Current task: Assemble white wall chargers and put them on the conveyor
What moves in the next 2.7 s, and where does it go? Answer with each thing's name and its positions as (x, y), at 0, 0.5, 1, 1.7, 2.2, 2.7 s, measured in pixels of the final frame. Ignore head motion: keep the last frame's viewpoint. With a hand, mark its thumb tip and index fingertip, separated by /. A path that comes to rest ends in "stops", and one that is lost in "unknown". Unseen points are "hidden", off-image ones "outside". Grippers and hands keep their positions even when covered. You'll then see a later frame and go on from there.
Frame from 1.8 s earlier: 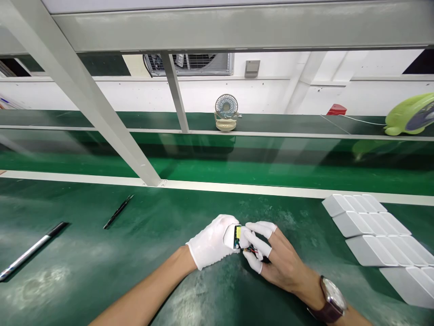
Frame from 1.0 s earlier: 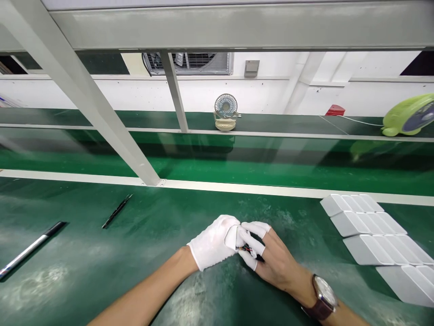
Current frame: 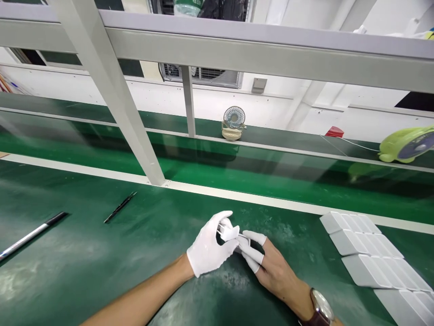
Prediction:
white charger casing: (241, 243) (243, 250) (231, 245) (253, 237) (260, 241) (249, 236)
circuit board with white plug cap: (229, 233) (233, 235) (223, 230) (230, 221) (248, 224) (247, 214)
left hand: (233, 237)/(232, 213) (234, 229)/(230, 209) (228, 226)/(226, 207) (230, 226)/(226, 206) (242, 246)/(244, 220) (240, 245)/(242, 218)
right hand: (252, 256)/(239, 243) (246, 254)/(237, 242) (242, 247)/(231, 236) (244, 240)/(239, 224) (251, 228)/(241, 233) (248, 230)/(241, 227)

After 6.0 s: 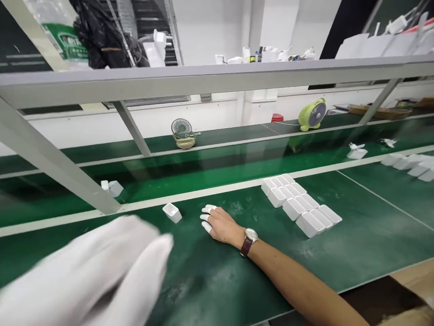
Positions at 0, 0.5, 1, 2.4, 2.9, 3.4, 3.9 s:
white charger casing: (172, 213) (172, 213) (172, 213) (187, 215) (190, 214) hidden hidden
white charger casing: (307, 225) (307, 225) (307, 225) (307, 225) (306, 218) (285, 212) (283, 207)
right hand: (204, 224)/(201, 218) (204, 223)/(202, 216) (204, 225)/(201, 218) (210, 226)/(207, 218) (312, 235)/(312, 241) (283, 228)/(282, 227) (275, 222)/(275, 211)

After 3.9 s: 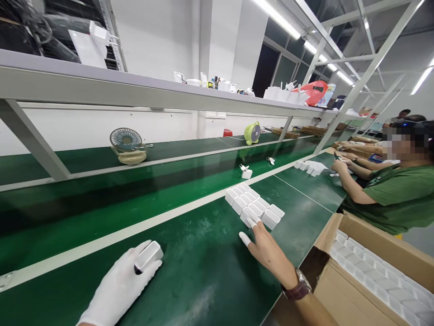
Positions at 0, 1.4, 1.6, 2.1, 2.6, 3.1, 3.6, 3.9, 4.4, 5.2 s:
white charger casing: hidden (152, 256) (154, 255) (144, 275) (142, 273) (137, 264) (135, 266) (137, 267) (131, 268) (129, 273)
right hand: (246, 234)/(244, 224) (168, 279)/(166, 279) (170, 272)/(168, 268) (167, 291)/(169, 286) (168, 287)/(160, 282) (171, 279)/(160, 277) (171, 278)/(160, 277) (171, 278)/(160, 276) (171, 278)/(160, 276) (168, 273)/(160, 270)

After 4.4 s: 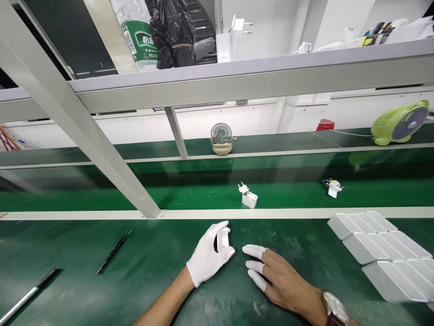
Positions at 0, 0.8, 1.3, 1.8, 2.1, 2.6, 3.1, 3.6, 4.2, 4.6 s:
white charger casing: (222, 239) (221, 242) (221, 242) (221, 242) (221, 242) (221, 242) (222, 241) (224, 246) (237, 265) (239, 268)
circuit board with white plug cap: (332, 187) (332, 187) (294, 189) (277, 191) (252, 223) (239, 297) (271, 296) hidden outside (263, 319)
left hand: (230, 249)/(229, 222) (218, 224)/(223, 216) (211, 224)/(221, 220) (211, 228)/(221, 223) (213, 227)/(222, 222) (217, 228)/(224, 221) (218, 230)/(224, 222) (239, 266)/(232, 228) (241, 274)/(234, 239) (243, 278)/(237, 241)
right hand: (256, 273)/(246, 263) (253, 266)/(246, 257) (278, 200)/(285, 186) (279, 186)/(282, 184) (271, 220)/(273, 211) (274, 292)/(264, 253) (274, 279)/(261, 250) (281, 277)/(272, 255) (275, 293)/(271, 272) (273, 292)/(269, 269)

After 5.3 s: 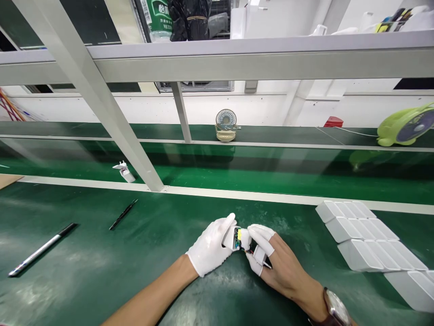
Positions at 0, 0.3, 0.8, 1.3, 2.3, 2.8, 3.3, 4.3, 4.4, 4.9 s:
circuit board with white plug cap: (244, 239) (244, 240) (245, 239) (244, 238) (246, 240) (223, 238) (215, 229) (218, 222) stops
left hand: (231, 241)/(233, 216) (232, 242)/(233, 216) (234, 242)/(235, 217) (234, 242)/(234, 216) (234, 243)/(238, 219) (234, 242)/(233, 224) (225, 233)/(223, 212) (223, 230)/(225, 213) (223, 230)/(225, 212) (213, 224)/(220, 208)
right hand: (255, 253)/(251, 232) (255, 254)/(251, 232) (255, 253)/(250, 232) (253, 253)/(251, 232) (252, 253)/(252, 227) (253, 256)/(248, 235) (241, 251)/(233, 230) (237, 247)/(226, 232) (235, 246)/(226, 231) (230, 245)/(221, 235)

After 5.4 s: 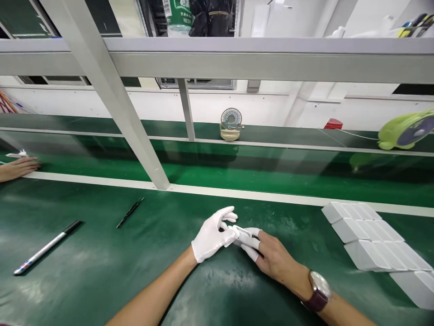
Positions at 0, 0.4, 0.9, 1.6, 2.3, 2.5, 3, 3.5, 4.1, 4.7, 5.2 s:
white charger casing: (240, 237) (244, 237) (244, 239) (243, 241) (244, 240) (245, 238) (246, 238) (246, 238) (247, 238) (248, 235) (248, 231)
circuit board with white plug cap: (231, 234) (233, 231) (233, 230) (233, 232) (232, 230) (233, 231) (235, 235) (233, 235) (237, 232) (244, 217) (252, 214)
left hand: (236, 232)/(233, 209) (239, 231)/(239, 218) (240, 232)/(240, 220) (239, 235)/(240, 221) (239, 235)/(241, 221) (241, 239)/(242, 221) (242, 246)/(246, 230) (242, 245)/(245, 231) (243, 246)/(244, 223) (248, 247)/(249, 224) (242, 241)/(244, 219)
right hand: (248, 249)/(236, 237) (250, 247)/(248, 227) (250, 250)/(246, 230) (249, 250)/(242, 235) (248, 253)/(244, 234) (250, 249)/(250, 238) (253, 249)/(251, 244) (251, 251)/(247, 236) (252, 243)/(248, 227) (258, 230)/(248, 228) (258, 234)/(257, 224)

